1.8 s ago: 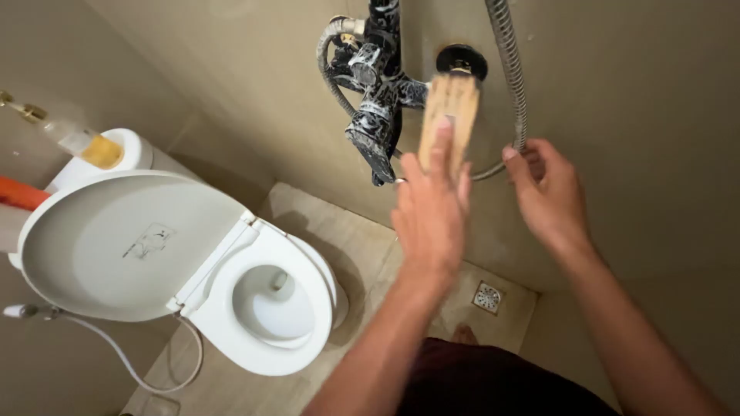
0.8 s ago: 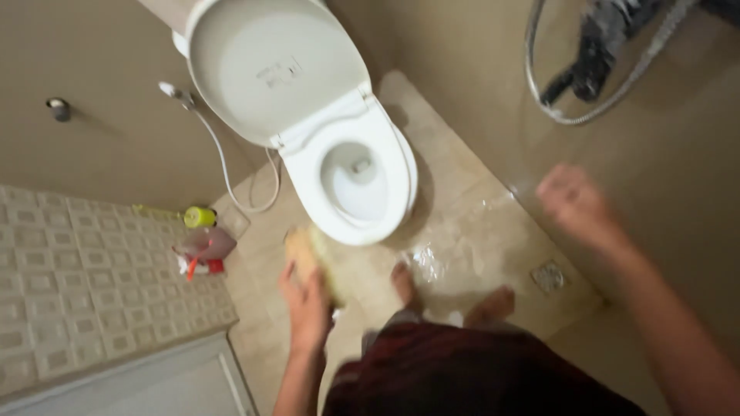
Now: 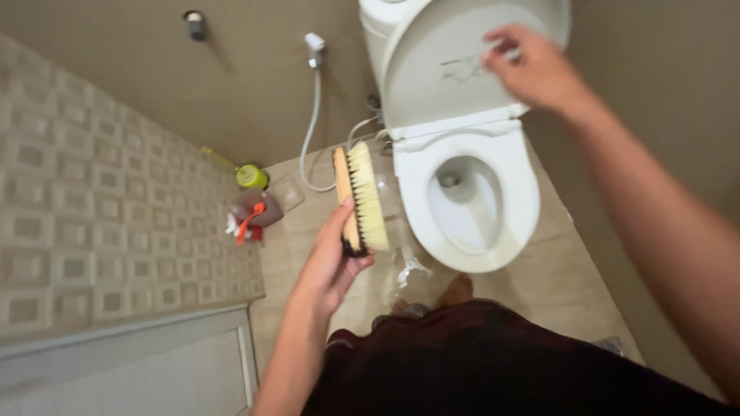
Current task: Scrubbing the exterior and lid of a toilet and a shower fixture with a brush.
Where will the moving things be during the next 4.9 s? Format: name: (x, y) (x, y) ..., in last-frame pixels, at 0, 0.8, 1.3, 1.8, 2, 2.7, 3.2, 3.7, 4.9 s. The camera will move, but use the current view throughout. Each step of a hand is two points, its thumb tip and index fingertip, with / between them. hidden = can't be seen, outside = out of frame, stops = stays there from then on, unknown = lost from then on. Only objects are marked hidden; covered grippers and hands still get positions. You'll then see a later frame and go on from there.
wooden scrub brush: (358, 200) (373, 107) (444, 249) (429, 253) (446, 176) (433, 249) (443, 224) (441, 181) (475, 195)
white toilet lid: (468, 58) (472, 148) (491, 172) stops
left hand: (346, 204)/(361, 213) (368, 110)/(375, 118) (421, 245)/(444, 231) (415, 244)/(428, 234) (437, 197)/(436, 174) (415, 231)/(431, 222) (429, 225)/(441, 206) (430, 192)/(437, 170) (458, 212)/(455, 184)
right hand: (483, 63)/(488, 43) (480, 149)/(504, 138) (471, 291)/(497, 279) (446, 305)/(468, 296) (447, 301)/(471, 292) (435, 319)/(452, 306) (432, 322)/(449, 313) (432, 312)/(448, 305) (470, 195)/(478, 214)

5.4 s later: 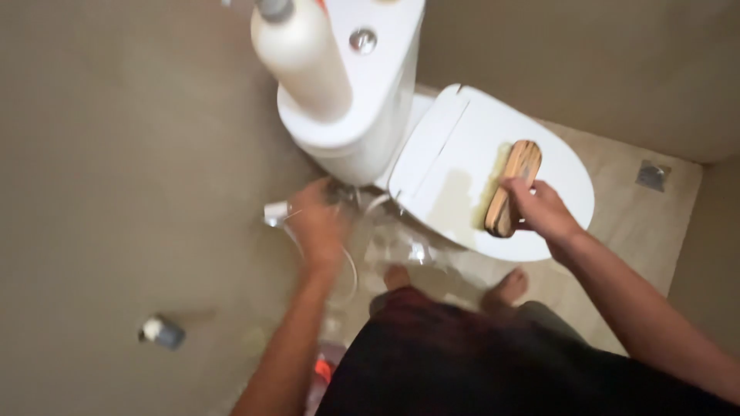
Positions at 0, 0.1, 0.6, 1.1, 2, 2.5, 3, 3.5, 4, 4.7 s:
wooden scrub brush: (510, 188) (507, 190) (525, 211) (568, 227) (571, 247) (521, 246) (519, 225) (495, 181) (480, 175) (458, 139)
white bidet sprayer: (277, 214) (280, 204) (304, 185) (518, 243) (360, 190) (280, 202) (276, 210) (257, 205) stops
left hand: (343, 208)/(326, 183) (285, 214)/(258, 185) (318, 195)/(296, 194) (533, 252)/(498, 252) (371, 202)/(365, 191) (282, 209)/(273, 192) (293, 216)/(274, 192) (520, 189)/(494, 187) (481, 192)/(467, 172) (451, 163)/(457, 128)
right hand: (506, 177)/(509, 186) (505, 183)/(507, 192) (541, 198)/(513, 213) (590, 215)/(558, 217) (576, 242)/(556, 248) (523, 243)/(513, 251) (508, 223)/(518, 232) (486, 220)/(506, 199) (490, 211)/(489, 193) (526, 246)/(544, 225)

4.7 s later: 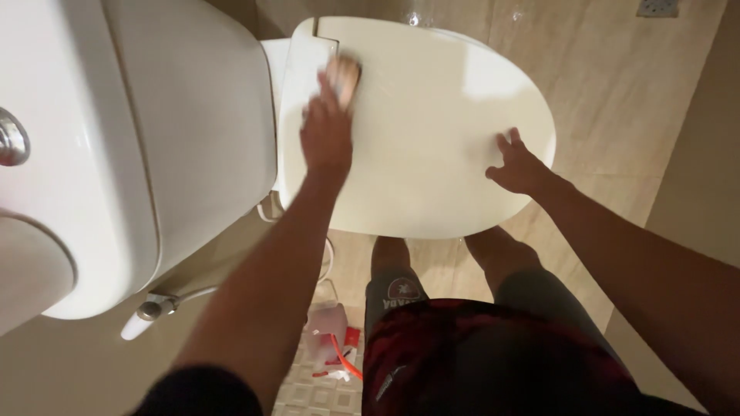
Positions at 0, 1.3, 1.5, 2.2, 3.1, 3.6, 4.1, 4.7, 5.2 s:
wooden scrub brush: (338, 89) (425, 77) (398, 183) (374, 92) (483, 158) (462, 120) (432, 119) (274, 91) (295, 128)
left hand: (348, 121)/(326, 77) (420, 95)/(411, 60) (386, 191)/(384, 175) (394, 112)/(366, 83) (469, 173)/(474, 134) (445, 138)/(439, 112) (407, 137)/(399, 120) (298, 112)/(251, 93) (315, 139)/(284, 130)
right hand: (487, 173)/(502, 132) (513, 147)/(520, 130) (529, 149)/(537, 132) (543, 152)/(550, 138) (532, 140)/(535, 135) (527, 134)/(528, 132) (497, 151)/(503, 136) (449, 183)/(462, 160) (430, 180)/(437, 153)

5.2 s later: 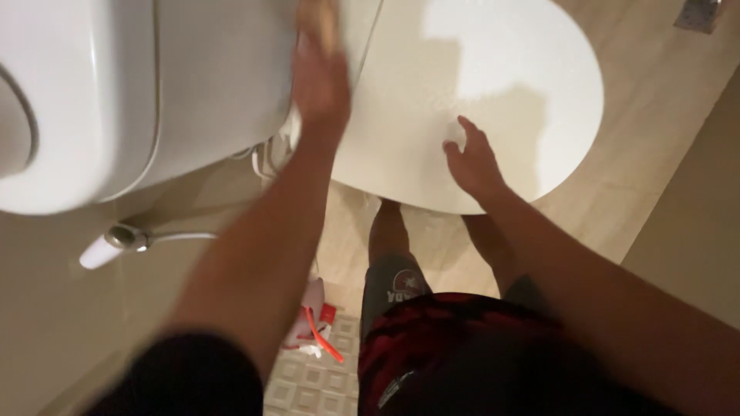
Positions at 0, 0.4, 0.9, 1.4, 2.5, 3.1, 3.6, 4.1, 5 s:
wooden scrub brush: (320, 32) (341, 88) (329, 108) outside outside outside outside outside outside
white pump bottle: (12, 127) (12, 127) (12, 127) (12, 127) outside outside outside outside (122, 411)
left hand: (339, 54)/(306, 30) (352, 105)/(324, 54) (351, 115)/(316, 83) (75, 98)/outside unknown
right hand: (449, 142)/(464, 116) (438, 144)/(453, 117) (376, 103)/(392, 76) outside outside outside outside outside outside

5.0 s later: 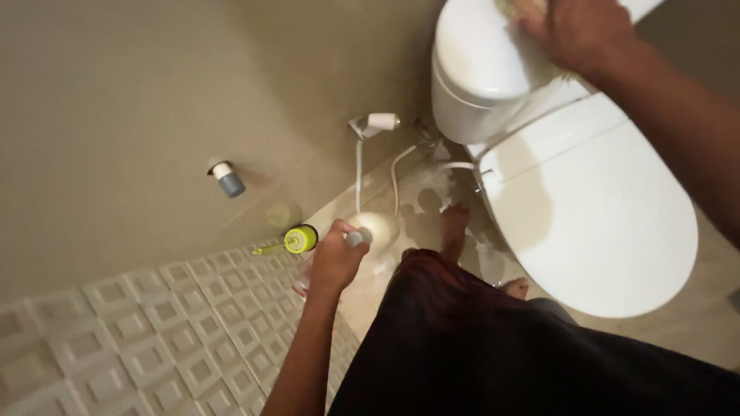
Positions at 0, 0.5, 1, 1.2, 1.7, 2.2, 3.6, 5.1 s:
wooden scrub brush: (538, 23) (494, 190) (463, 306) (461, 300) (464, 287) (620, 372) (623, 184) (550, 104)
white pump bottle: (371, 233) (321, 301) (354, 336) (377, 301) (416, 259) (556, 322) (661, 337) (661, 337)
left hand: (367, 248)/(353, 239) (320, 316)/(306, 308) (351, 340)/(342, 331) (382, 316)/(375, 307) (417, 275)/(410, 266) (565, 339)/(554, 318) (566, 191)/(625, 202) (547, 152)/(568, 98)
right hand: (504, 43)/(536, 7) (435, 132)/(455, 99) (445, 309)/(465, 273) (449, 298)/(469, 275) (458, 288)/(469, 271) (609, 372)/(634, 362) (672, 193)/(594, 195) outside

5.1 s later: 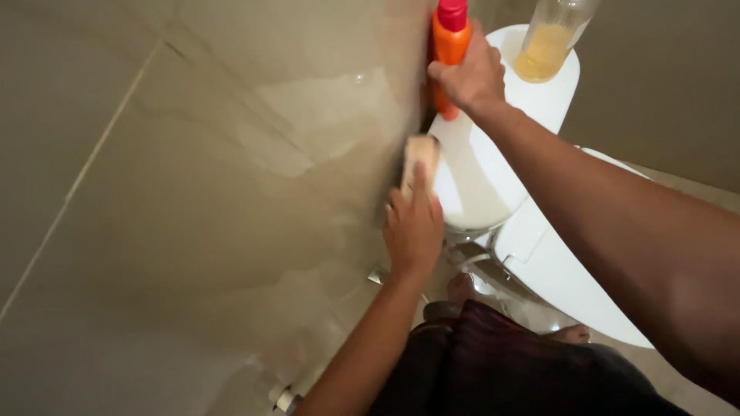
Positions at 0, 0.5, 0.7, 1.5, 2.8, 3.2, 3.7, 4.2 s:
wooden scrub brush: (419, 176) (422, 157) (460, 171) (436, 165) (467, 162) (525, 168) (508, 268) (598, 319)
orange bottle with red cap: (450, 58) (621, 118) outside outside outside stops
left hand: (441, 209)/(428, 166) (440, 182)/(428, 144) (462, 196)/(460, 153) (446, 187)/(428, 150) (469, 195)/(450, 164) (514, 217)/(516, 172) (503, 298)/(524, 259) (587, 312)/(593, 313)
right hand: (427, 79)/(454, 33) (588, 138)/(613, 105) outside (726, 321)/outside outside outside outside (702, 323)/(699, 312)

